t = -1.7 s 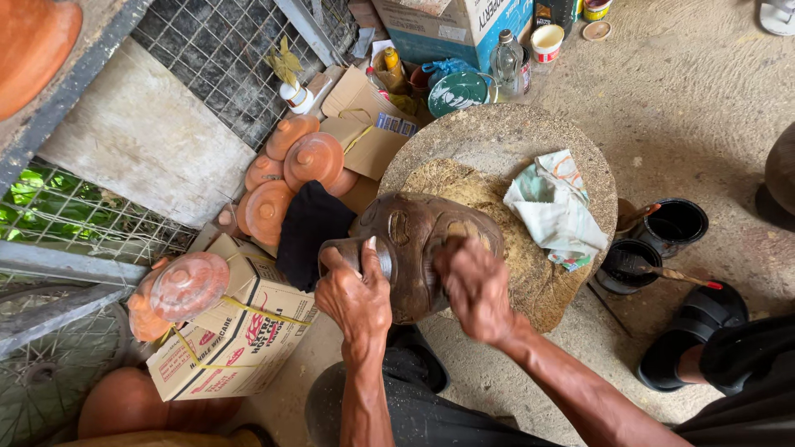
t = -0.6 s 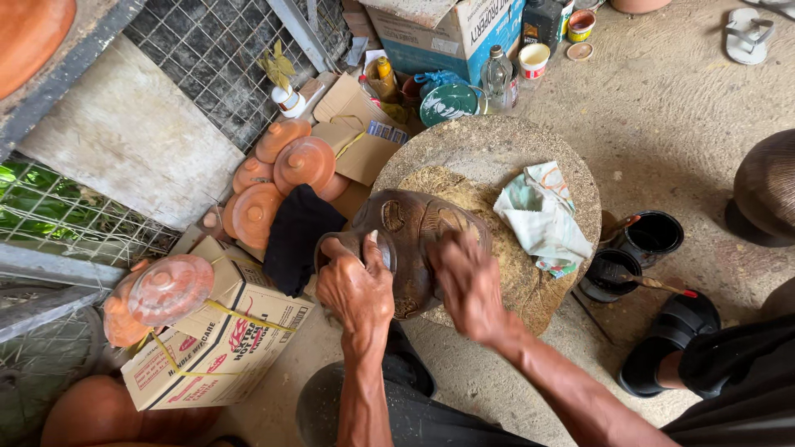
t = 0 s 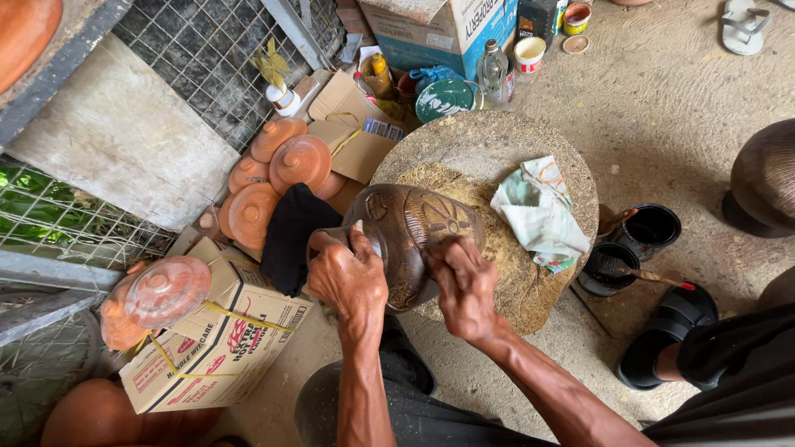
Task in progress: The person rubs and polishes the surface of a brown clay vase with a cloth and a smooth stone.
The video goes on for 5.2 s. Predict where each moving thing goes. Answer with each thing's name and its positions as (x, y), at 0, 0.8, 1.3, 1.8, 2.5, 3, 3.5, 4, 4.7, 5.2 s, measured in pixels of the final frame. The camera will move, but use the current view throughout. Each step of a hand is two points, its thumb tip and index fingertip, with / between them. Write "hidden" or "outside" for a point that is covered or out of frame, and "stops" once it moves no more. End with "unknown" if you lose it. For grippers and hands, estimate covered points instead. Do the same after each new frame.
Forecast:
small grey-brown polishing rag: (436, 266) (441, 270) (456, 269) (469, 269) (450, 272) (433, 273) (465, 248) (465, 258) (464, 261) (481, 249)
left hand: (359, 228)/(337, 248) (349, 229)/(327, 250) (347, 232)/(322, 251) (343, 236)/(325, 257) (339, 239)/(323, 262) stops
right hand: (441, 255)/(431, 258) (447, 269)/(442, 280) (437, 269)/(432, 276) (471, 265)/(465, 271) (452, 272)/(447, 276) (437, 282)/(434, 288) (477, 243)/(465, 247) (470, 250)/(464, 260) (467, 258)/(460, 268) (489, 244)/(477, 248)

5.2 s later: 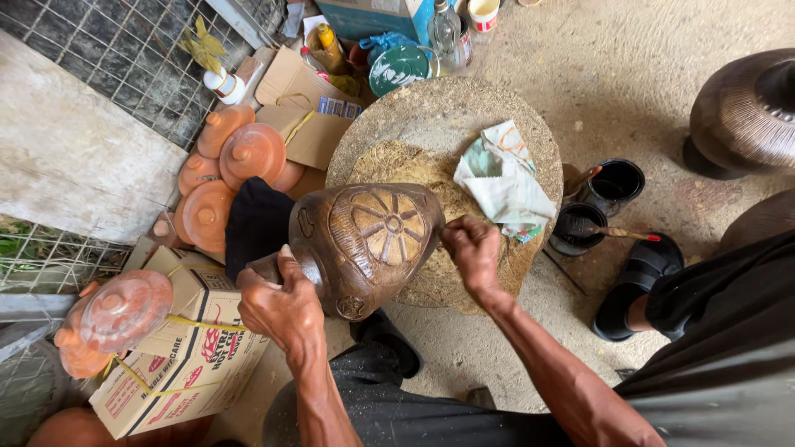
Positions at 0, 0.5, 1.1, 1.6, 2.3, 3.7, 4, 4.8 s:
brown carved clay vase: (354, 245) (356, 241) (360, 247) (362, 245) (369, 243) (373, 246) (373, 249) (380, 246)
small grey-brown polishing rag: (445, 235) (434, 251) (443, 238) (460, 255) (448, 230) (450, 229) (447, 233) (457, 234)
left hand: (287, 249)/(276, 273) (291, 246)/(277, 264) (299, 247)/(283, 270) (302, 248)/(285, 261) (310, 237)/(296, 250) (326, 239)/(307, 247) (326, 238)/(307, 246) (334, 239)/(317, 246)
right hand: (453, 228)/(441, 235) (445, 242)/(436, 247) (457, 229)/(444, 236) (463, 247)/(454, 257) (462, 230)/(449, 230) (450, 224)/(443, 230) (444, 229)/(441, 235) (463, 232)/(454, 236)

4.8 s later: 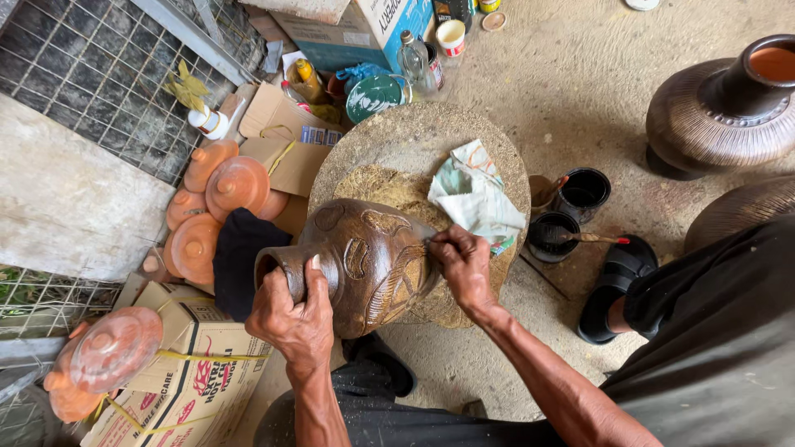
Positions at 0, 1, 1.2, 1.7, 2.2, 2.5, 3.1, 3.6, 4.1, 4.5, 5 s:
brown carved clay vase: (356, 264) (354, 264) (353, 264) (349, 259) (343, 259) (343, 255) (375, 235) (398, 220) (422, 211) (398, 207) (379, 204)
small grey-brown polishing rag: (434, 248) (450, 236) (431, 238) (391, 279) (392, 243) (396, 252) (425, 236) (461, 250) (534, 219) (437, 231) (421, 229)
left hand: (312, 260)/(295, 268) (308, 255)/(291, 269) (311, 252)/(294, 268) (311, 246)/(292, 266) (310, 234)/(295, 259) (318, 223)/(305, 245) (351, 191)/(333, 212) (386, 175)/(364, 187) (412, 177)/(391, 195) (373, 160)/(359, 184) (348, 158)/(334, 181)
right hand: (439, 246)/(431, 250) (448, 218)/(444, 224) (439, 222)/(432, 227) (403, 252)/(398, 270) (404, 235)/(397, 244) (412, 237)/(405, 253) (430, 227)/(422, 241) (464, 242)/(455, 254) (549, 202)/(543, 199) (450, 220)/(444, 231) (426, 218)/(420, 231)

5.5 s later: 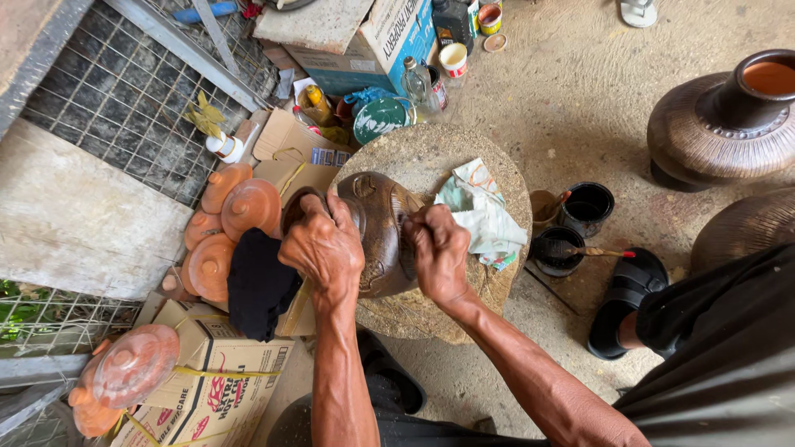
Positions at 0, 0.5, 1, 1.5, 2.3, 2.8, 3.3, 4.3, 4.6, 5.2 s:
brown carved clay vase: (370, 232) (371, 232) (369, 234) (362, 236) (367, 236) (372, 235) (371, 237) (372, 234) (387, 241) (402, 254)
small grey-brown polishing rag: (409, 233) (413, 263) (418, 273) (400, 251) (411, 276) (453, 272) (418, 276) (549, 224) (663, 234) (562, 240)
left hand: (334, 191)/(322, 214) (330, 190)/(317, 210) (315, 193)/(308, 217) (315, 196)/(307, 223) (310, 196)/(304, 223) (310, 198)/(301, 222) (312, 199)/(305, 224) (309, 190)/(301, 213) (342, 200)/(325, 216) (397, 220)/(379, 230)
right hand: (421, 224)/(415, 237) (413, 260)/(413, 270) (421, 270)/(417, 277) (411, 251)/(409, 260) (416, 271)/(410, 283) (461, 269)/(455, 278) (422, 273)/(416, 281) (559, 196)/(557, 201) (669, 195)/(666, 212) (565, 203)/(565, 213)

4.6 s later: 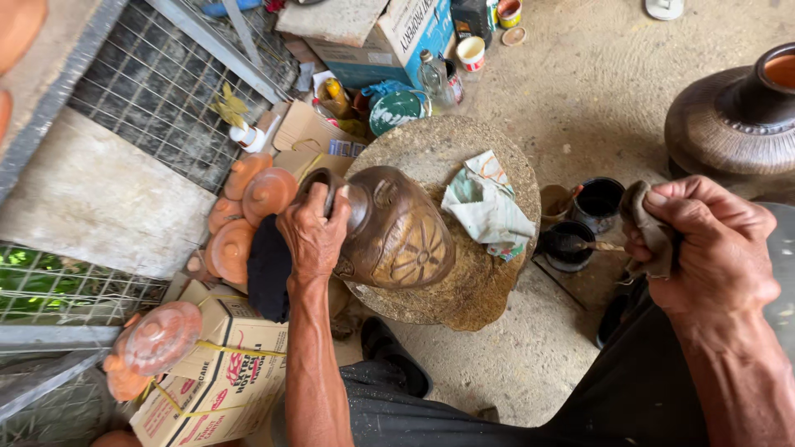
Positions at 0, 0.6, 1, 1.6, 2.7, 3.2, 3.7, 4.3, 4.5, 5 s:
brown carved clay vase: (388, 228) (401, 241) (404, 241) (389, 240) stops
small grey-brown polishing rag: (648, 228) (555, 232) (561, 227) (555, 226) (490, 308) (494, 356) (482, 360) (492, 383) (484, 377) (444, 382)
left hand: (344, 188)/(328, 202) (395, 208)/(377, 217) (394, 204)/(382, 217) (361, 200)/(347, 216) (462, 313)/(462, 302) (453, 340)/(453, 336) (459, 368)/(459, 359) (445, 372)/(440, 361) (442, 369)/(435, 365) (423, 369)/(421, 366)
right hand: (657, 191)/(652, 207) (559, 196)/(558, 206) (565, 188)/(562, 197) (553, 188)/(554, 196) (472, 284)/(470, 297) (466, 330)/(456, 333) (496, 340)/(492, 340) (469, 371)/(463, 365) (461, 353)/(454, 350) (436, 375)/(428, 372)

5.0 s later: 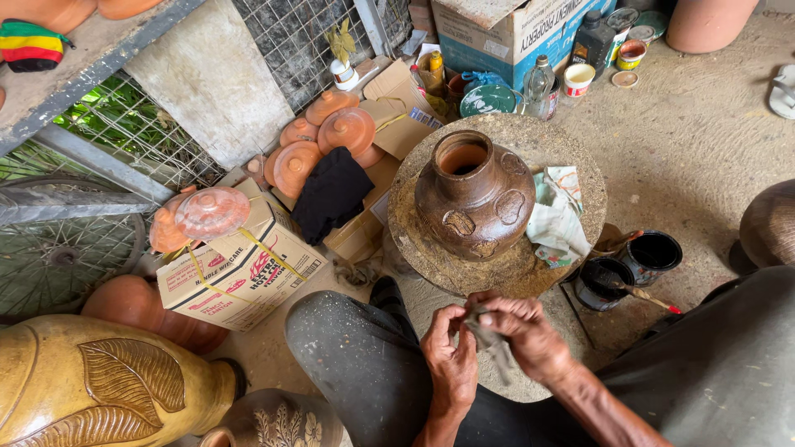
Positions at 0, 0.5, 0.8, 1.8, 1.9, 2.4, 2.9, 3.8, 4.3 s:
small grey-brown polishing rag: (488, 335) (472, 328) (548, 278) (567, 268) (565, 270) (523, 211) (512, 200) (511, 204) (517, 206)
left hand: (470, 319)/(470, 315) (478, 323)/(471, 324) (511, 336)/(503, 332) (559, 366)/(542, 339) (556, 357)/(540, 330) (492, 190)/(476, 158) (490, 168)/(479, 175) stops
right hand: (486, 325)/(478, 320) (475, 324)/(463, 313) (553, 263)/(544, 253) (568, 263)/(562, 242) (566, 265)/(561, 244) (535, 230)/(525, 209) (512, 231)/(510, 202) (523, 249)/(517, 204) (526, 237)/(518, 207)

